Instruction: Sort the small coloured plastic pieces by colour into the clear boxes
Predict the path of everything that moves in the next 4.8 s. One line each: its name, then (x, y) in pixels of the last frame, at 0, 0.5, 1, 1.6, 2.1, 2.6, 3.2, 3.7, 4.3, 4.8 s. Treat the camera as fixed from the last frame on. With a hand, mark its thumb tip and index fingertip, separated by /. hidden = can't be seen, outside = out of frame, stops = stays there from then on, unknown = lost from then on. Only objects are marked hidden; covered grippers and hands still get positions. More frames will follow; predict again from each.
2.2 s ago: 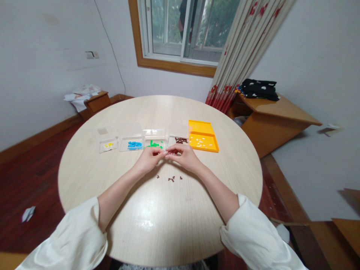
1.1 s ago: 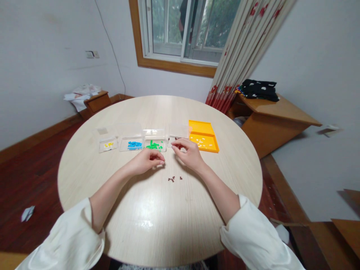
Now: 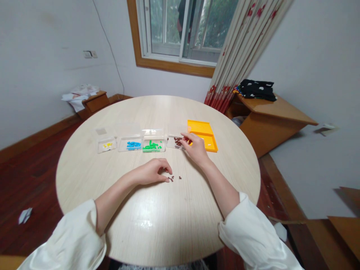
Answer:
small brown plastic piece: (169, 178) (162, 160) (163, 156) (162, 154) (176, 140) hidden hidden hidden hidden hidden
small brown plastic piece: (173, 176) (173, 177) (175, 144) hidden hidden hidden hidden hidden hidden hidden
small brown plastic piece: (172, 180) (172, 180) (172, 180) (172, 180) (172, 180) (172, 179) (165, 152) (182, 138) (177, 140) hidden
left hand: (170, 182)/(172, 177) (163, 162)/(163, 164) (163, 158)/(163, 157) (162, 153)/(158, 153) (171, 166)/(170, 165) (172, 178)/(172, 180) (166, 153)/(163, 155) (177, 169)/(173, 171) (176, 168)/(176, 171) (163, 152)/(155, 159)
right hand: (181, 140)/(179, 135) (174, 180)/(171, 177) (174, 146)/(174, 146) (170, 147)/(167, 144) (174, 142)/(173, 144) (181, 137)/(179, 132) (165, 155)/(163, 154) (182, 138)/(180, 137) (179, 142)/(176, 142) (182, 179)/(179, 181)

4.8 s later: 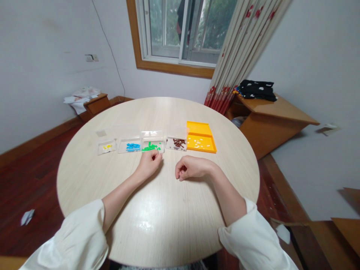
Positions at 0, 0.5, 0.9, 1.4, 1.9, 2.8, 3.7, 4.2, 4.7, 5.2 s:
clear box for blue pieces: (130, 146) (130, 146) (130, 146) (130, 146) (130, 146) (130, 146) (131, 144) (130, 147) (125, 146) (122, 146)
yellow plastic case: (200, 140) (200, 140) (200, 140) (200, 140) (200, 140) (201, 138) (203, 146) (205, 146) (207, 148) (207, 148)
small brown plastic piece: (179, 178) (181, 142) hidden hidden hidden hidden hidden hidden hidden hidden
left hand: (161, 154)/(153, 161) (156, 152)/(149, 159) (155, 150)/(150, 134) (154, 152)/(157, 143) (157, 153)/(157, 143) (168, 161)/(171, 151) (132, 134)/(126, 113) (131, 160)/(133, 150) (122, 156)/(122, 144) (108, 152)/(107, 133)
right hand: (181, 180)/(178, 182) (183, 142)/(178, 140) (176, 148)/(182, 121) (177, 146)/(172, 137) (177, 151)/(172, 139) (213, 134)/(211, 128) (208, 156)/(198, 149) (205, 156)/(197, 149) (123, 151)/(113, 127) (130, 152)/(124, 142)

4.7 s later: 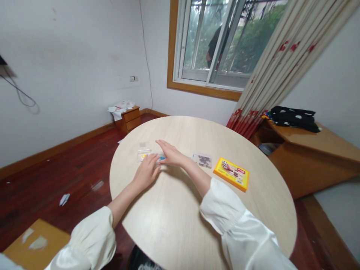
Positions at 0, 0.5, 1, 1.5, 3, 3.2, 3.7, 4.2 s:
small clear box with white label: (143, 155) (144, 157) (148, 157) (152, 147) (190, 138) (194, 143) (199, 149) (201, 146)
clear box for blue pieces: (161, 158) (157, 157) (158, 158) (162, 157) (197, 142) (199, 148) (201, 154) (203, 152)
clear box for green pieces: (183, 160) (183, 160) (183, 160) (183, 160) (198, 148) (201, 154) (201, 158) (203, 157)
blue plastic pieces: (162, 158) (162, 158) (162, 158) (162, 158) (198, 145) (201, 151) (205, 158) (206, 155)
green plastic pieces: (183, 161) (183, 161) (183, 161) (183, 161) (197, 149) (200, 155) stops
left hand: (158, 167)/(160, 156) (146, 160)/(148, 145) (145, 163)/(148, 161) (152, 152)/(152, 143) (191, 150)/(194, 133) (194, 155)/(197, 138) (196, 161)/(194, 136) (204, 156)/(196, 139)
right hand: (160, 163)/(155, 141) (162, 164)/(158, 154) (163, 163)/(160, 153) (184, 170)/(183, 145) (206, 169)/(201, 157) (203, 168)/(203, 148) (204, 168)/(205, 144) (205, 165)/(207, 142)

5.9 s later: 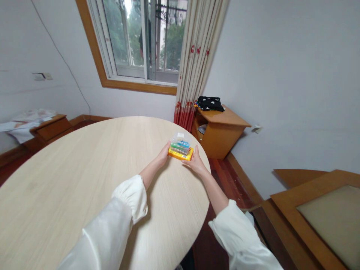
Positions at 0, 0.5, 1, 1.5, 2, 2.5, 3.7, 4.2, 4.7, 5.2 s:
small clear box with white label: (181, 137) (180, 136) (180, 136) (180, 136) (180, 136) (181, 136) (105, 171) (113, 168) (115, 167) (88, 169)
yellow plastic pieces: hidden hidden hidden hidden hidden hidden (116, 172) (121, 170) (124, 172) (126, 174)
left hand: (171, 140)/(179, 144) (135, 157)/(131, 148) (116, 180)/(111, 168) (113, 178)/(111, 168) (89, 167)/(75, 176) (90, 170)/(76, 180) (99, 166)/(111, 160) (104, 163)/(116, 159) (115, 169)/(113, 160) (86, 166)/(89, 165)
right hand: (181, 161)/(199, 145) (182, 161)/(180, 154) (133, 177)/(136, 163) (136, 171)/(138, 161) (176, 139)/(179, 150) (179, 142)/(179, 131) (108, 170)/(108, 168) (124, 155)/(120, 162) (122, 161)/(114, 165) (119, 165)/(116, 166)

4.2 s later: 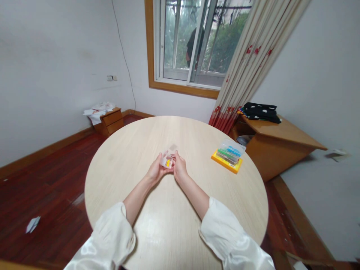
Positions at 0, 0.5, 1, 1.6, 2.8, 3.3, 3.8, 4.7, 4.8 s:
small clear box with white label: (168, 160) (174, 159) (150, 155) (136, 156) stops
clear box for blue pieces: (231, 149) (231, 149) (231, 149) (231, 147) (167, 160) (178, 155) (186, 158) (182, 156) (190, 161)
blue plastic pieces: (233, 151) (233, 151) (233, 151) (233, 150) (168, 162) (178, 157) (184, 163) (182, 170) (182, 170)
left hand: (162, 154)/(170, 152) (172, 161)/(171, 153) (147, 152)/(149, 152) (131, 154)/(131, 157) (164, 156)/(172, 156) unknown
right hand: (176, 150)/(171, 155) (173, 155)/(165, 157) (170, 158)/(166, 158) (226, 144)/(229, 143) (171, 164)/(168, 160) (187, 151)/(182, 153) (183, 156)/(180, 156) (182, 152)/(177, 152) unknown

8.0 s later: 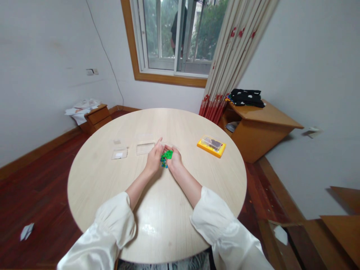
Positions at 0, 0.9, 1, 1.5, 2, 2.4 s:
clear box for green pieces: (165, 150) (168, 146) (172, 143) (173, 140) stops
green plastic pieces: (167, 156) (165, 159) (165, 159) (163, 160) (163, 164) (167, 164)
left hand: (162, 145)/(164, 139) (149, 141)/(156, 142) (148, 145)/(154, 147) (158, 154)/(159, 151) (155, 157)/(156, 152) (173, 167)/(172, 162)
right hand: (170, 145)/(166, 146) (171, 144)/(169, 145) (174, 143)/(172, 144) (165, 150)/(160, 147) (167, 153)/(160, 151) (200, 146)/(203, 136)

